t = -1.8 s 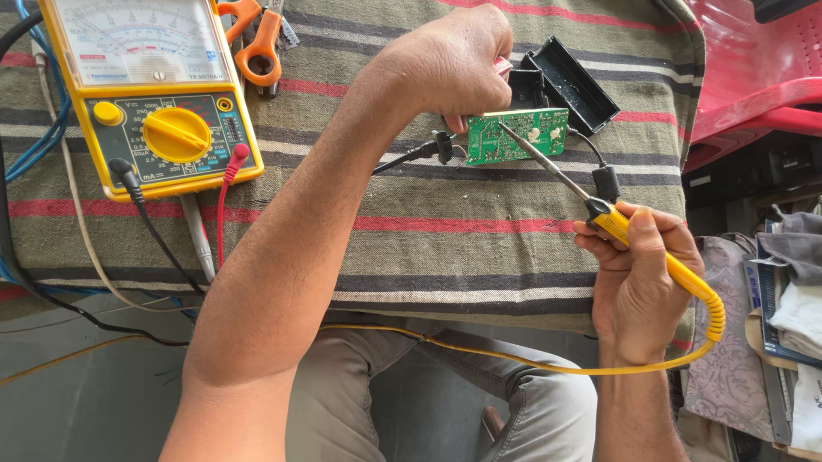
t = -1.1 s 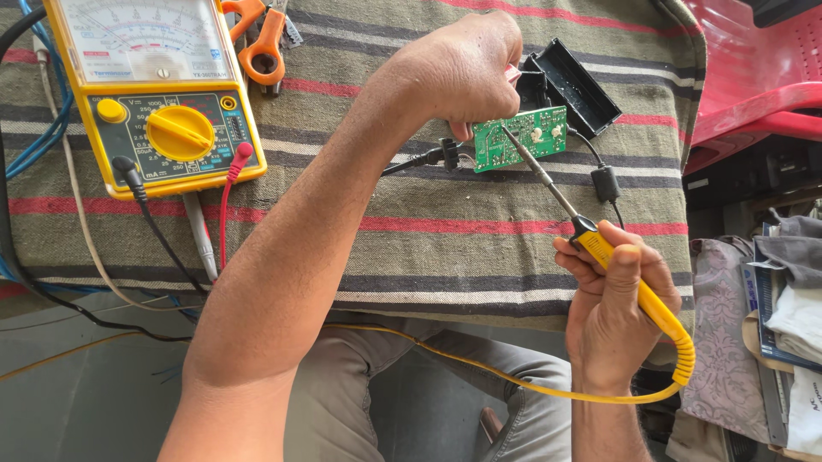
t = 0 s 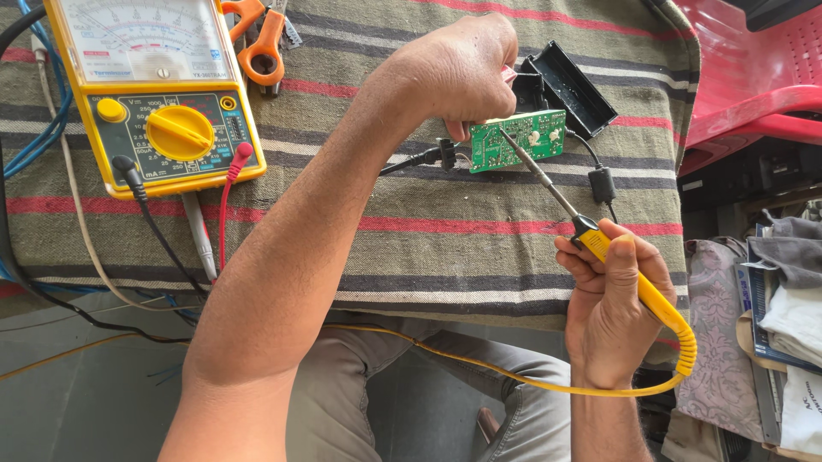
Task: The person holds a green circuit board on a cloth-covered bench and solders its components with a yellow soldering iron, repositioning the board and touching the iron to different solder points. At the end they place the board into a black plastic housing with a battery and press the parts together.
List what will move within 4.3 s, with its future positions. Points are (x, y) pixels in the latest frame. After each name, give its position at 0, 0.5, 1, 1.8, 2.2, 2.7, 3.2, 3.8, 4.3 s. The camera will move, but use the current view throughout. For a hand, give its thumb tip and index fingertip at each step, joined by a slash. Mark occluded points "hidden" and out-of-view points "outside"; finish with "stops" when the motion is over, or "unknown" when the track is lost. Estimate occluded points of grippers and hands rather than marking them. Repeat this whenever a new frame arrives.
yellow soldering iron: (593, 240) (595, 239) (597, 238) (638, 169) (701, 94) (654, 69) (636, 72) stops
small red solder dispenser: (507, 74) (510, 75) (511, 75) (492, 65) (485, 53) (466, 51) (447, 85) (460, 90) (463, 88)
left hand: (494, 100)/(490, 99) (492, 98)/(490, 102) (500, 93)/(491, 101) (483, 93)/(480, 101) (485, 83)/(479, 87) (470, 91)/(471, 76) (457, 118)/(452, 106) (454, 120)/(461, 111) (458, 118)/(466, 113)
right hand: (630, 246)/(610, 231) (632, 243)/(612, 231) (631, 241)/(614, 226) (681, 161)/(667, 174) (760, 90)/(735, 83) (709, 38)/(690, 32) (687, 48)/(665, 35) (681, 47)/(664, 33) (679, 45)/(661, 35)

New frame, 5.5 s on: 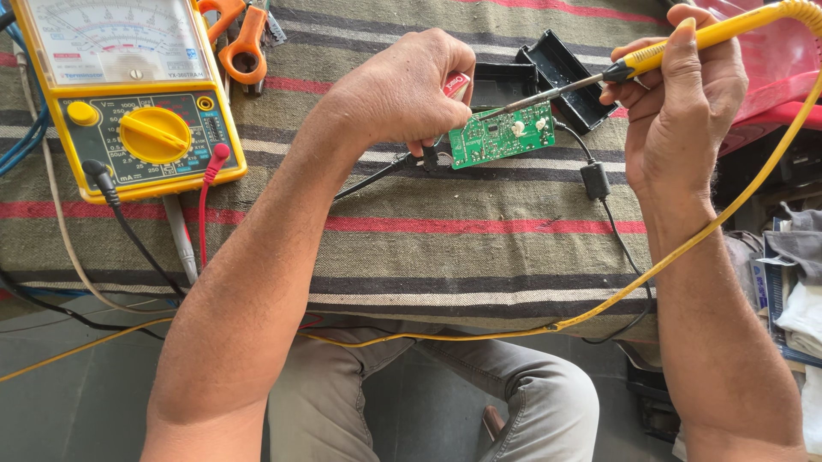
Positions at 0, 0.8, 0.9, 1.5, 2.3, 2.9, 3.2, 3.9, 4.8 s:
yellow soldering iron: (637, 63) (641, 65) (646, 64) (644, 70) (645, 73) (645, 74) (644, 74) (647, 77) (650, 88)
right hand: (689, 38)/(674, 26) (693, 36)/(676, 29) (698, 35)/(681, 26) (694, 37)/(685, 43) (696, 43)/(689, 48) (698, 43)/(689, 50) (696, 43)/(688, 51) (701, 47)/(693, 55) (704, 56)/(708, 62)

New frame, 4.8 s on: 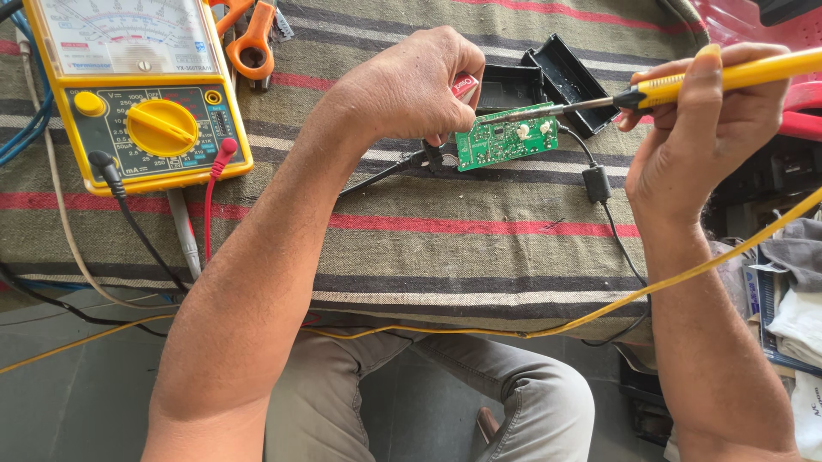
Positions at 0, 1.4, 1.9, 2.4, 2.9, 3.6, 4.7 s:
yellow soldering iron: (652, 94) (629, 178) (596, 235) (609, 233) (602, 235) (581, 247) (608, 219)
small red solder dispenser: (464, 87) (470, 86) (476, 82) (479, 82) stops
left hand: (459, 121)/(461, 114) (465, 117)/(465, 110) (471, 114)/(473, 104) (473, 114)/(474, 105) (476, 116)/(478, 106) (477, 119)/(478, 107) (472, 120)/(474, 113)
right hand: (706, 64)/(710, 70) (670, 165)/(675, 173) (624, 229)/(620, 240) (644, 226)/(638, 243) (640, 227)/(631, 241) (612, 241)/(600, 248) (640, 218)/(633, 210)

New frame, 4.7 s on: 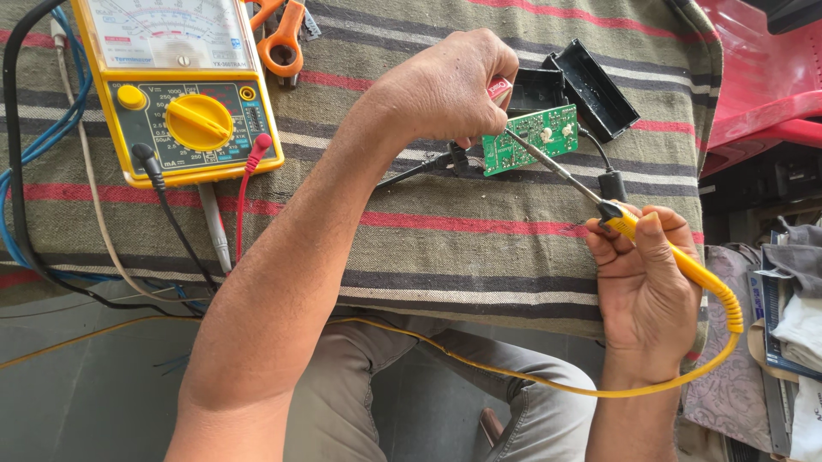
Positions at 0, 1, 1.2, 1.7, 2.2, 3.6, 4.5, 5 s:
yellow soldering iron: (623, 222) (627, 211) (639, 196) (670, 153) (680, 99) (747, 23) (623, 226) (623, 223)
small red solder dispenser: (498, 90) (500, 89) (502, 89) (503, 92) (501, 78) (495, 79) stops
right hand: (655, 221)/(648, 213) (658, 213)/(656, 207) (674, 192)/(668, 199) (709, 141)/(708, 129) (719, 75)/(705, 49) (682, 10)/outside (643, 229)/(648, 228) (640, 224)/(646, 223)

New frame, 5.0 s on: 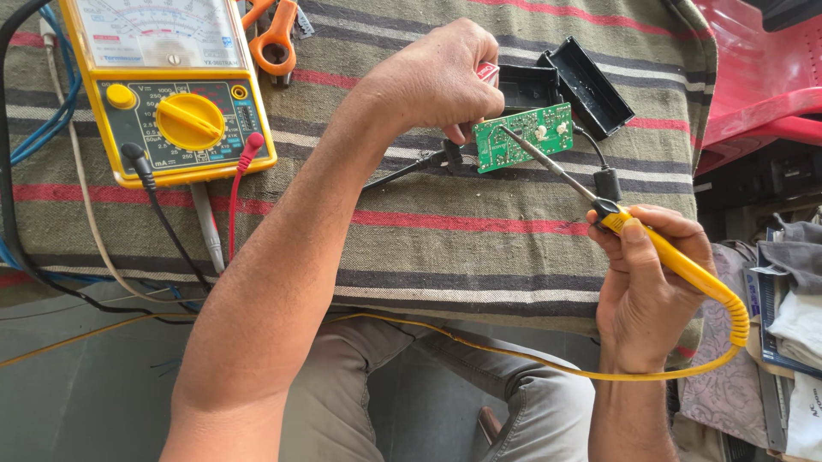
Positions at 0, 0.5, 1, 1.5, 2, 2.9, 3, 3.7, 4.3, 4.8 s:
small red solder dispenser: (487, 73) (489, 73) (489, 74) (489, 74) (489, 75) (488, 88) (490, 89) (494, 88) stops
left hand: (485, 107)/(484, 103) (487, 107)/(488, 103) (489, 109)/(487, 104) (490, 110)/(488, 105) (490, 109)/(487, 104) (484, 123)/(485, 115) stops

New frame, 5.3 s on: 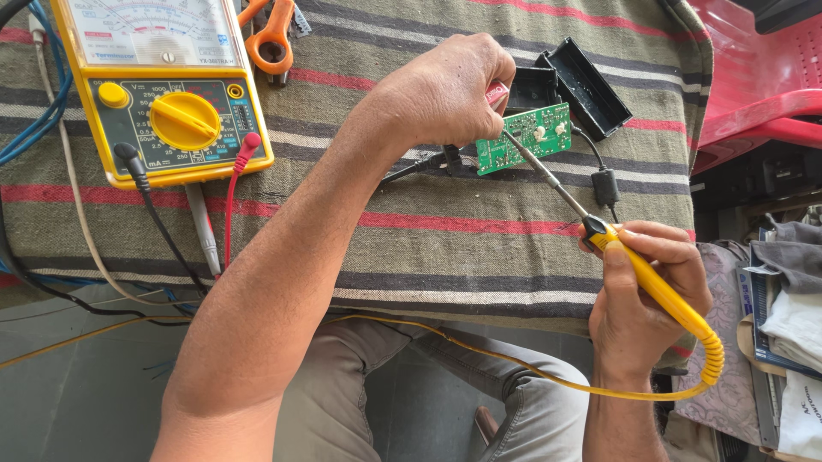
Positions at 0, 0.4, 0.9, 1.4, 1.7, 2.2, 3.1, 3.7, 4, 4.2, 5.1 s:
yellow soldering iron: (604, 239) (607, 237) (611, 237) (581, 259) (551, 271) (549, 272) (604, 246) (660, 179) (667, 181) (667, 178) (662, 173)
right hand: (611, 244)/(627, 249) (618, 243)/(630, 249) (622, 240)/(636, 247) (579, 262)/(604, 263) (542, 276)/(573, 272) (539, 278)/(566, 271) (607, 260)/(616, 245) (681, 198)/(679, 178) (682, 197)/(685, 179) (681, 196)/(683, 176) (681, 190)/(678, 171)

